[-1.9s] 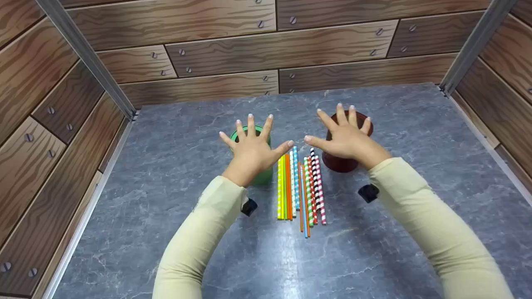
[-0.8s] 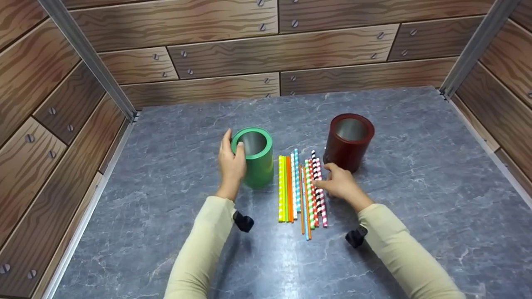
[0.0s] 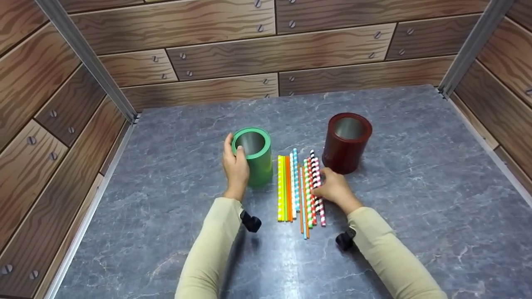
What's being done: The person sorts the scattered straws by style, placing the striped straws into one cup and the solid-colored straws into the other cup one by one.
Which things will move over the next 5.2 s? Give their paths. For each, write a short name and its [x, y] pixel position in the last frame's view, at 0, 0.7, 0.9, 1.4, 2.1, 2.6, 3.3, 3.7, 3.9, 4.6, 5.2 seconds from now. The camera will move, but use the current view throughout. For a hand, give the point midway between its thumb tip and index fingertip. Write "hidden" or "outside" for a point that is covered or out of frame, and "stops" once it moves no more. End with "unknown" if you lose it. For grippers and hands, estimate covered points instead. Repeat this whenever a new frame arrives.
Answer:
pink and white striped straw: [320, 192] [318, 192] [319, 192] [320, 189] [308, 156] [295, 124] [281, 109] [274, 123] [272, 129] [268, 135] [263, 143]
right hand: [322, 184] [323, 186] [324, 185] [323, 182] [313, 153] [299, 124] [288, 113] [284, 123] [282, 129] [277, 134] [275, 135]

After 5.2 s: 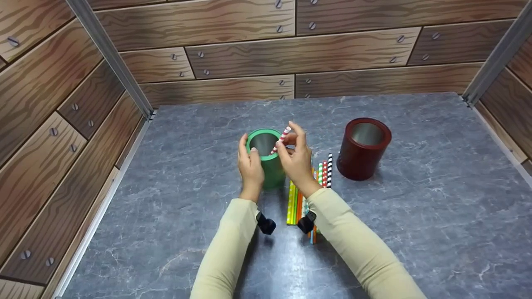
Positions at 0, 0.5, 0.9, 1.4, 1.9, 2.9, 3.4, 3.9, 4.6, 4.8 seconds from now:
black and white striped straw: [329, 183] [329, 183] [329, 183] [329, 183] [329, 183] [329, 183] [322, 185] [322, 183] [315, 175] [312, 171]
right hand: [291, 138] [289, 140] [291, 141] [305, 145] [323, 153] [334, 176] [332, 177] [332, 176] [330, 167] [328, 164]

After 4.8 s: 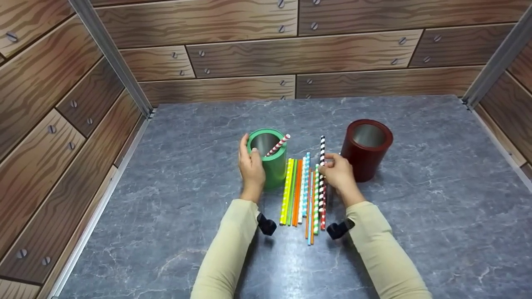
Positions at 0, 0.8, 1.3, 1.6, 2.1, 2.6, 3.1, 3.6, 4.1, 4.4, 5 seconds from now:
black and white striped straw: [322, 174] [322, 150] [323, 128] [320, 125] [302, 133] [289, 140] [280, 145] [278, 148] stops
right hand: [328, 165] [331, 147] [332, 129] [329, 127] [314, 134] [300, 142] [290, 149] stops

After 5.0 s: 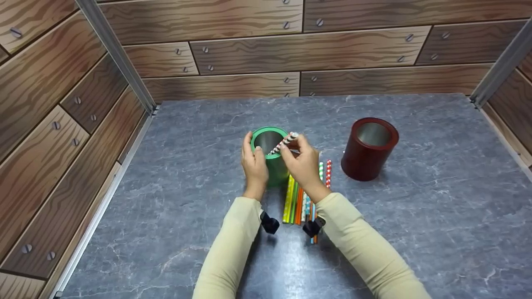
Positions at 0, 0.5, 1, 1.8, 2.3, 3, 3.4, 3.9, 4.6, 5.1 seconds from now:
red straw with white pattern: [328, 180] [328, 180] [328, 180] [328, 180] [328, 180] [328, 180] [327, 191] [324, 191] [324, 188] [321, 179]
right hand: [291, 147] [292, 149] [298, 152] [324, 154] [329, 165] [330, 170] [331, 171] [331, 172] [333, 169] [331, 160]

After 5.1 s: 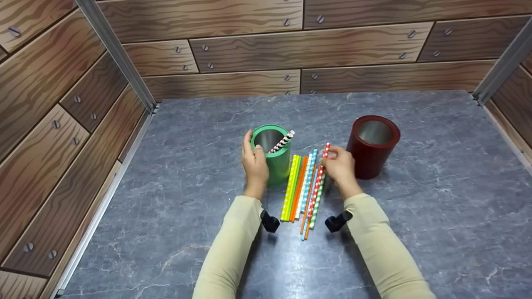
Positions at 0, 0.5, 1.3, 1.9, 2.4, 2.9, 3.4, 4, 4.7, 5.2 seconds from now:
red straw with white pattern: [319, 180] [317, 168] [318, 146] [318, 129] [310, 124] [298, 132] [288, 138] [282, 144] [282, 137] [280, 137]
right hand: [331, 158] [331, 143] [339, 124] [343, 112] [336, 114] [322, 126] [307, 136] [298, 142] [289, 140] [289, 143]

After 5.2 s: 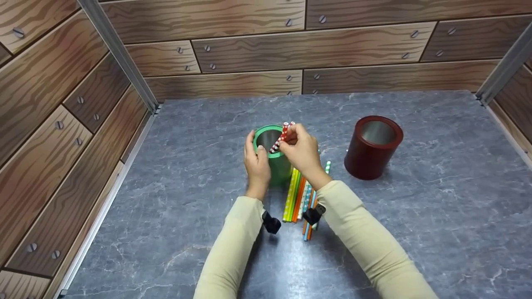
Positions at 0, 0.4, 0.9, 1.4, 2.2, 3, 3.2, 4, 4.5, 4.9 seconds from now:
green and white striped straw: [327, 169] [327, 169] [327, 169] [327, 169] [327, 169] [327, 169] [322, 195] stops
right hand: [291, 143] [288, 146] [288, 145] [291, 144] [325, 151] [332, 168] [331, 169] [336, 174] [335, 175] [330, 173]

